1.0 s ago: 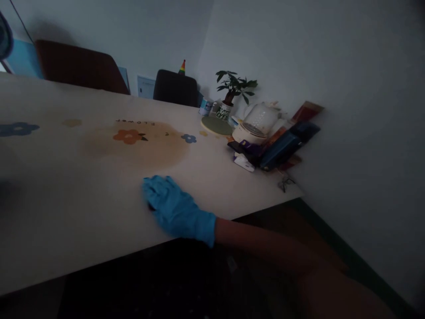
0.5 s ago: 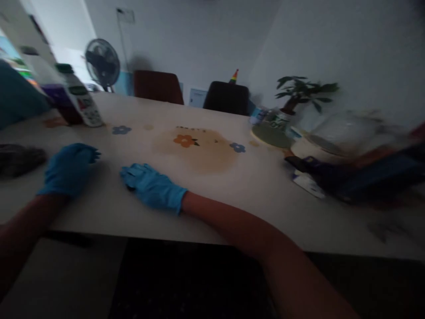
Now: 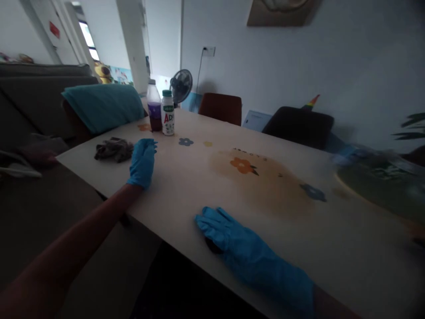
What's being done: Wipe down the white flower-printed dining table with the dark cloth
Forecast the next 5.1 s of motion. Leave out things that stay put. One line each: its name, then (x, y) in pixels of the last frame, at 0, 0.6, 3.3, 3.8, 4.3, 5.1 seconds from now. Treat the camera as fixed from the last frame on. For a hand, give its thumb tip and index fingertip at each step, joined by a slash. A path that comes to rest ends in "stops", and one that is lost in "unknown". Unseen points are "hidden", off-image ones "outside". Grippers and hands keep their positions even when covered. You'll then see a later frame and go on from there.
dark wiping cloth: (213, 243) (174, 155) (173, 195) (136, 156) (134, 188) (223, 229)
left hand: (151, 144)/(152, 144) (138, 138)/(138, 140) (118, 139)/(120, 141) (113, 142)/(118, 139) unknown
right hand: (216, 242)/(202, 221) (177, 160)/(168, 150) (175, 197)/(157, 185) (138, 159)/(131, 157) (138, 189)/(120, 183) (228, 229)/(200, 213)

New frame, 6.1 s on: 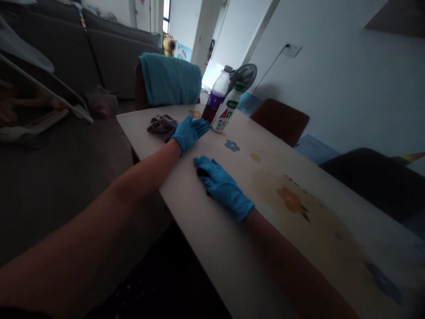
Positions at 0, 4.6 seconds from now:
left hand: (190, 115)/(203, 118) (160, 139)/(161, 141)

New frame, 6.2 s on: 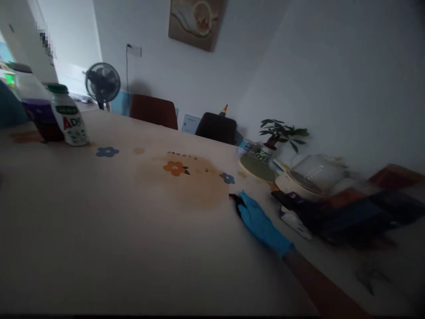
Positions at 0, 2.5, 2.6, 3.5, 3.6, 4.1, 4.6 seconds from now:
dark wiping cloth: (238, 202) (157, 140) (151, 141) (95, 159) (92, 170) (106, 189) (145, 139)
right hand: (238, 204)/(236, 190) (153, 141)/(158, 138) unknown

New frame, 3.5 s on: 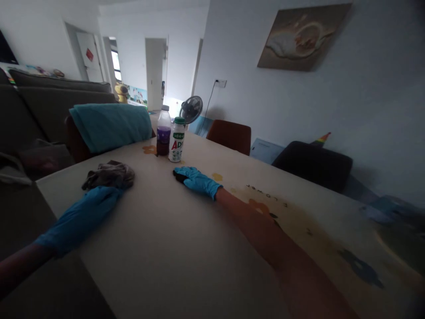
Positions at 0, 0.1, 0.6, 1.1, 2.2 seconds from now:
dark wiping cloth: (180, 177) (178, 189) (186, 213) (220, 165) (198, 262)
right hand: (180, 181)/(173, 171) (177, 193)/(168, 182) (188, 216)/(177, 202) (218, 163)/(222, 164) (208, 270)/(185, 239)

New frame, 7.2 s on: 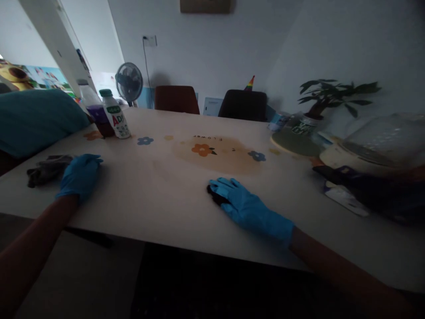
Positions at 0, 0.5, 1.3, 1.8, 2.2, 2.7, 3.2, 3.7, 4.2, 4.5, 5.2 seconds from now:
dark wiping cloth: (218, 196) (242, 196) (137, 160) (181, 182) (244, 197) (183, 185) (131, 158) (163, 169) (167, 169) (188, 179) (273, 180)
right hand: (219, 202)/(206, 187) (246, 203)/(232, 184) (134, 165)/(134, 156) (180, 187)/(170, 178) (245, 202)/(230, 185) (184, 190)/(174, 177) (129, 163)/(126, 153) (170, 177)/(158, 162) (289, 158)/(289, 177) (301, 162)/(302, 178) (319, 155)/(310, 178)

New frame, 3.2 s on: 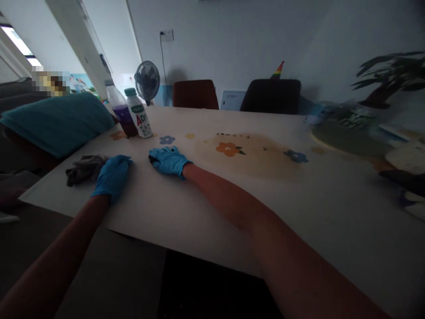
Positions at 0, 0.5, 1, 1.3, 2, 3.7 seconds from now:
dark wiping cloth: (153, 159) (188, 172) (192, 171) (214, 183) (319, 187) (184, 147)
left hand: (124, 163)/(130, 163) (126, 163)/(131, 163) (188, 169)/(189, 161) (213, 183)/(215, 175) (323, 187)/(313, 187) (190, 141)/(185, 148)
right hand: (152, 164)/(149, 153) (195, 180)/(182, 163) (350, 162)/(355, 187) (367, 166)/(372, 189) (408, 158)/(388, 189) (369, 173)/(358, 196)

